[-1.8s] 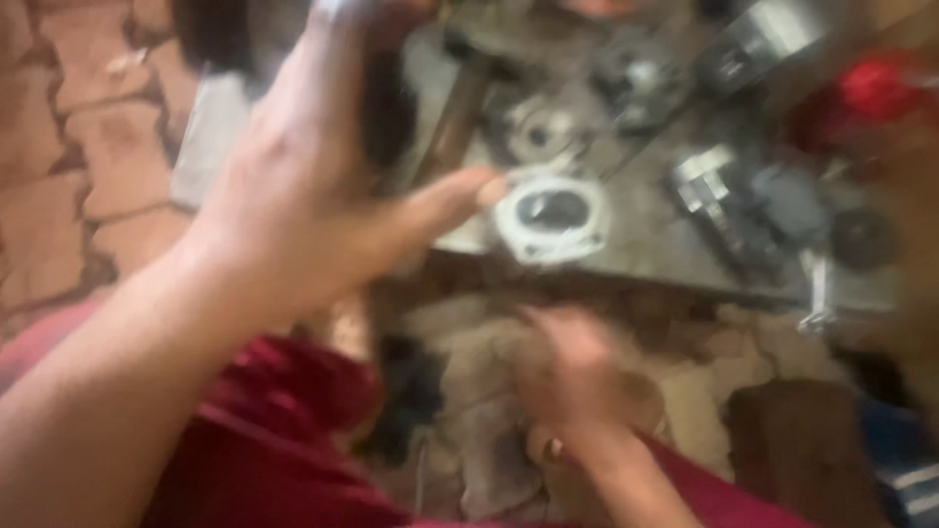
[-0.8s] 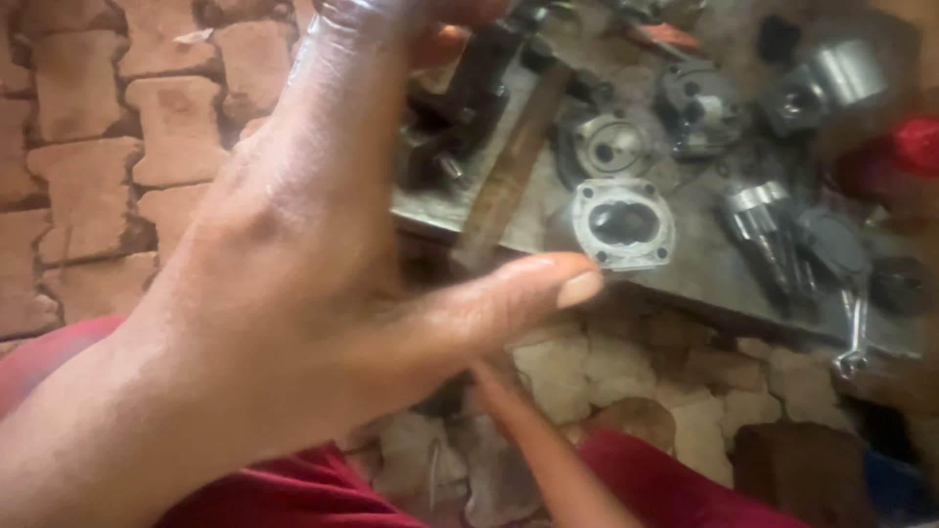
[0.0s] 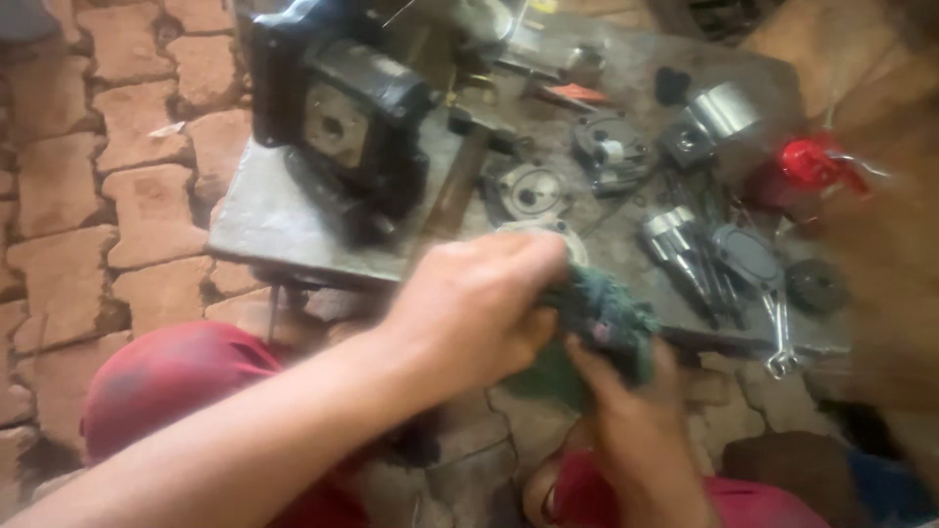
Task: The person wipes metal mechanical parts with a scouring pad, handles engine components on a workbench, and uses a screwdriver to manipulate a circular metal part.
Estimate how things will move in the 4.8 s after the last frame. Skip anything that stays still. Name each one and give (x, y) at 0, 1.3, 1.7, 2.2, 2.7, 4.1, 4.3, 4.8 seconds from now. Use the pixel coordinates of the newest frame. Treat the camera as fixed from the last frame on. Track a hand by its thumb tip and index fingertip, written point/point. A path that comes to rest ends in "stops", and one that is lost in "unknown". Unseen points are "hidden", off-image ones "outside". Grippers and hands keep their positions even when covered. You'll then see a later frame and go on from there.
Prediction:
silver metal pump housing: (540, 238) (607, 305) (603, 315) (585, 318) (573, 252) (525, 194) (534, 198) (549, 249)
green scouring pad: (590, 330) (666, 296) (658, 265) (608, 254) (589, 295) (662, 277) (700, 244) (623, 219)
left hand: (551, 327)/(550, 276) (565, 379)/(621, 228) (564, 368)/(624, 233) (557, 357)/(623, 230) (526, 315)/(562, 178) (510, 181)/(511, 181) (533, 187)/(518, 173) (565, 249)/(523, 143)
right hand: (586, 338)/(604, 316) (639, 307)/(636, 281) (649, 278)/(639, 246) (608, 270)/(638, 236) (560, 327)/(583, 287) (727, 279)/(699, 256) (719, 252)/(698, 232) (620, 240)/(629, 186)

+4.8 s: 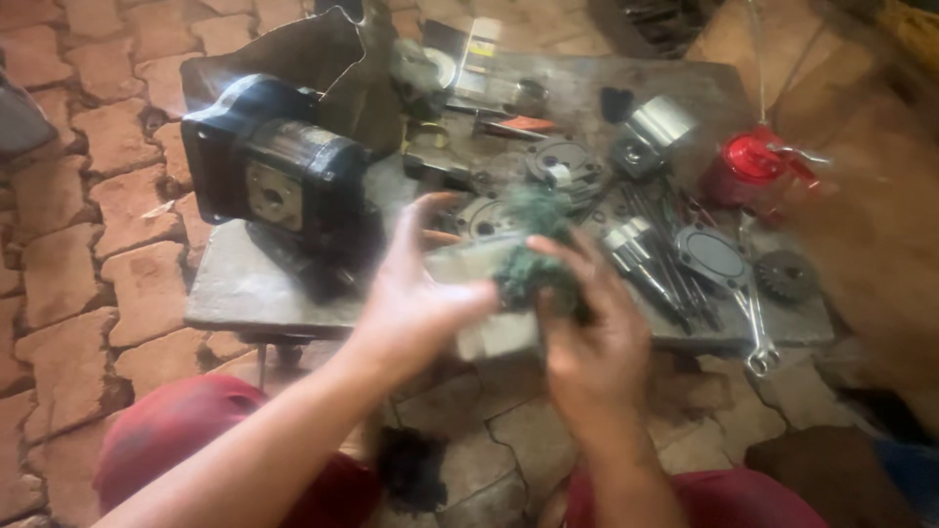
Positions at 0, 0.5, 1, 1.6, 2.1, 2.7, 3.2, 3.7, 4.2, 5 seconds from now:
silver metal pump housing: (484, 298) (472, 286) (490, 312) (497, 333) (501, 337) (481, 306) (486, 259) (445, 231) (471, 245) (444, 225)
green scouring pad: (540, 264) (542, 298) (558, 282) (556, 300) (549, 292) (540, 282) (594, 283) (522, 304) (517, 303) (529, 320)
left hand: (497, 297)/(451, 197) (475, 281)/(435, 193) (503, 322)/(468, 204) (510, 332)/(477, 221) (511, 343)/(481, 220) (488, 293)/(465, 220) (468, 246)/(489, 233) (419, 211)/(444, 212) (460, 234)/(419, 197) (412, 212)/(442, 208)
right hand: (541, 283)/(538, 232) (538, 339)/(547, 315) (555, 301)/(561, 275) (557, 346)/(577, 310) (563, 310)/(578, 292) (540, 345)/(538, 295) (617, 283)/(596, 250) (529, 318)/(548, 292) (494, 335)/(512, 305) (544, 366)/(540, 313)

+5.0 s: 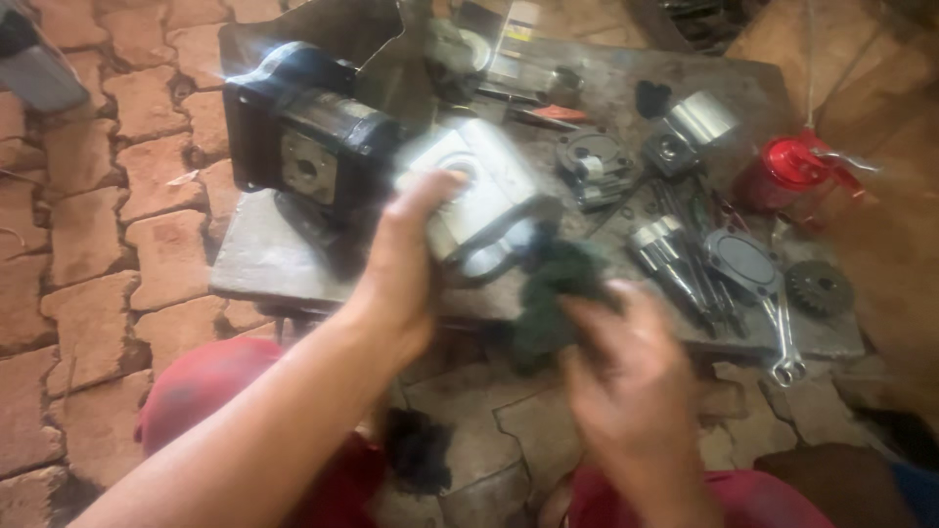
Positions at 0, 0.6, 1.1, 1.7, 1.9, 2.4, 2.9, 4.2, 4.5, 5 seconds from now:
silver metal pump housing: (478, 198) (530, 245) (479, 177) (536, 258) (576, 290) (525, 253) (515, 349) (525, 318) (530, 371) (545, 384)
green scouring pad: (558, 301) (570, 299) (578, 299) (590, 311) (594, 315) (602, 324) (558, 366) (740, 291) (591, 354) (557, 341)
left hand: (450, 181)/(475, 181) (534, 231)/(481, 170) (451, 167)/(463, 153) (550, 272)/(479, 151) (570, 329)/(516, 151) (550, 327)/(470, 141) (503, 384)/(545, 240) (517, 386)/(536, 217) (537, 439)/(567, 248) (530, 443)/(582, 244)
right hand: (570, 348)/(570, 295) (491, 343)/(510, 330) (555, 344)/(571, 307) (482, 353)/(485, 307) (484, 365)/(495, 324) (551, 347)/(567, 321) (565, 316)/(593, 273) (754, 308)/(740, 289) (585, 373)/(588, 309) (555, 356)/(552, 292)

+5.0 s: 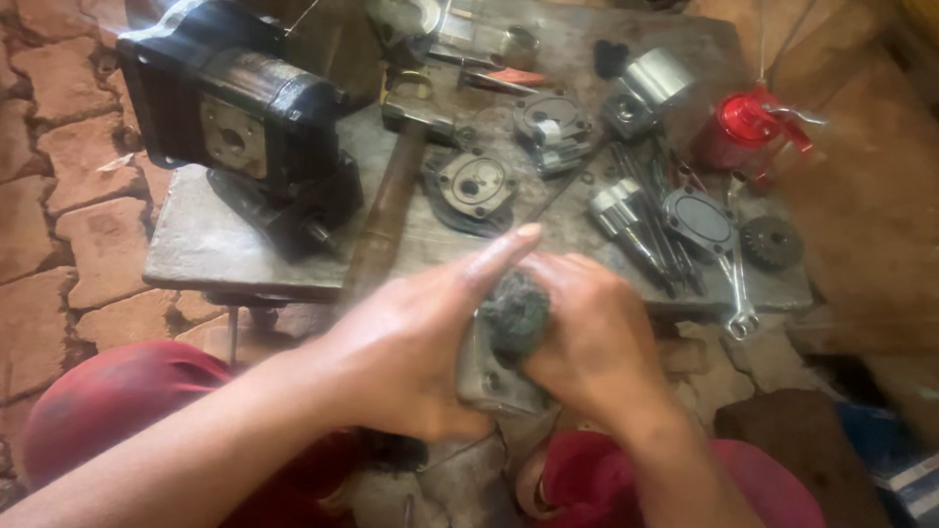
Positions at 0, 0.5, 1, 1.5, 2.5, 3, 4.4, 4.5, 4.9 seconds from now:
silver metal pump housing: (499, 359) (509, 329) (556, 326) (606, 295) (493, 177) (438, 128) (482, 173) (474, 168) (470, 203)
green scouring pad: (515, 315) (688, 276) (707, 287) (701, 290) (614, 275) (459, 345) stops
left hand: (487, 419)/(531, 213) (493, 410)/(493, 200) (509, 374)/(547, 371) (536, 308)/(561, 199) (481, 151)/(429, 128) (427, 108)/(406, 89) (480, 153)/(418, 107) stops
right hand: (514, 331)/(508, 266) (692, 253)/(689, 229) (684, 284)/(665, 273) (653, 314)/(642, 299) (656, 273)/(643, 243) (506, 323)/(526, 283) (615, 106)/(639, 40) (627, 105)/(652, 48) (584, 170)/(602, 130)

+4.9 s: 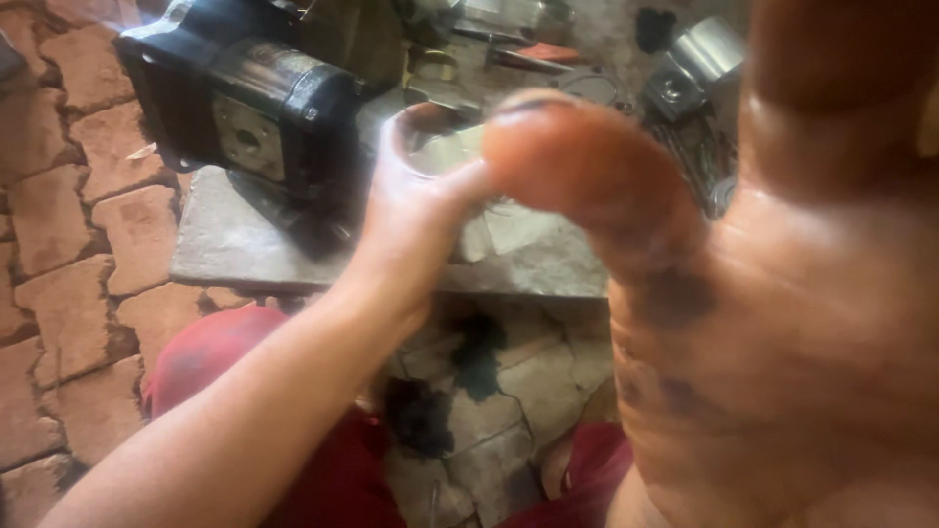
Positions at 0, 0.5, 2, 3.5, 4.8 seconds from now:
silver metal pump housing: (499, 205) (520, 201) (485, 223) (538, 289) (526, 262)
green scouring pad: (477, 353) (477, 353) (477, 353) (660, 267) (618, 302)
left hand: (508, 161)/(445, 103) (520, 177)/(445, 113) (471, 200)/(457, 154) (555, 291)/(496, 141) (545, 296)/(491, 137)
right hand: (631, 175)/(653, 126) (603, 170)/(626, 126) (475, 390)/(492, 338) (642, 270)/(680, 222) (600, 293)/(626, 260)

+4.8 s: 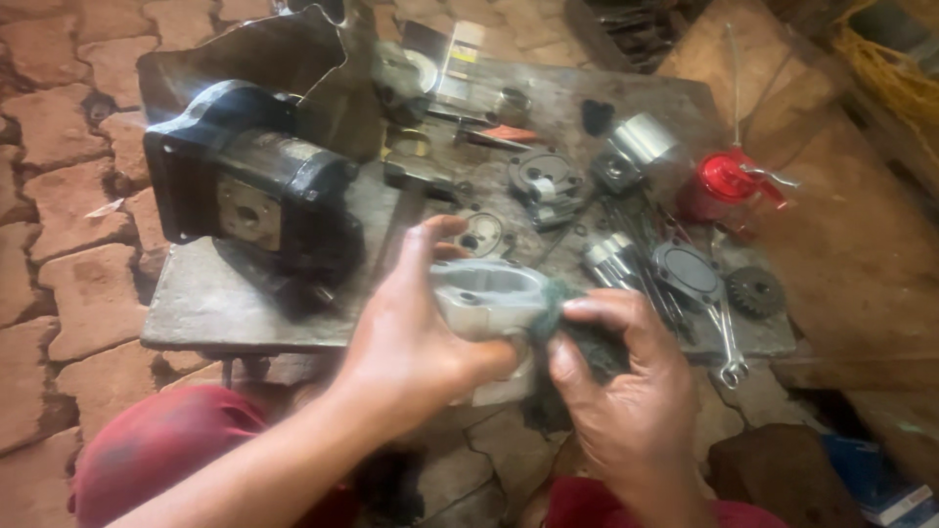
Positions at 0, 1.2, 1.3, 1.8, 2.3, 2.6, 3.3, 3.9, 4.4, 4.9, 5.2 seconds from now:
silver metal pump housing: (491, 323) (522, 328) (523, 330) (378, 246) (503, 317) (508, 342) (452, 307) (460, 306) (462, 309) (530, 300) (590, 301)
green scouring pad: (572, 352) (653, 353) (621, 358) (600, 348) (586, 365) (537, 397) (537, 389) (520, 376) (619, 334) (819, 334) (911, 364)
left hand: (510, 352)/(455, 216) (524, 395)/(502, 234) (528, 392)/(500, 235) (426, 298)/(297, 166) (509, 377)/(483, 233) (509, 397)/(511, 265) (460, 363)/(443, 250) (476, 350)/(441, 264) (489, 357)/(455, 244) (547, 338)/(531, 246) (604, 337)/(601, 239)
right hand: (557, 346)/(575, 316) (707, 306)/(720, 284) (637, 312)/(644, 281) (632, 294)/(623, 276) (561, 343)/(567, 289) (523, 406)/(522, 337) (513, 405)/(524, 340) (499, 390)/(510, 331) (607, 282)/(625, 255) (899, 273)/(907, 264) outside

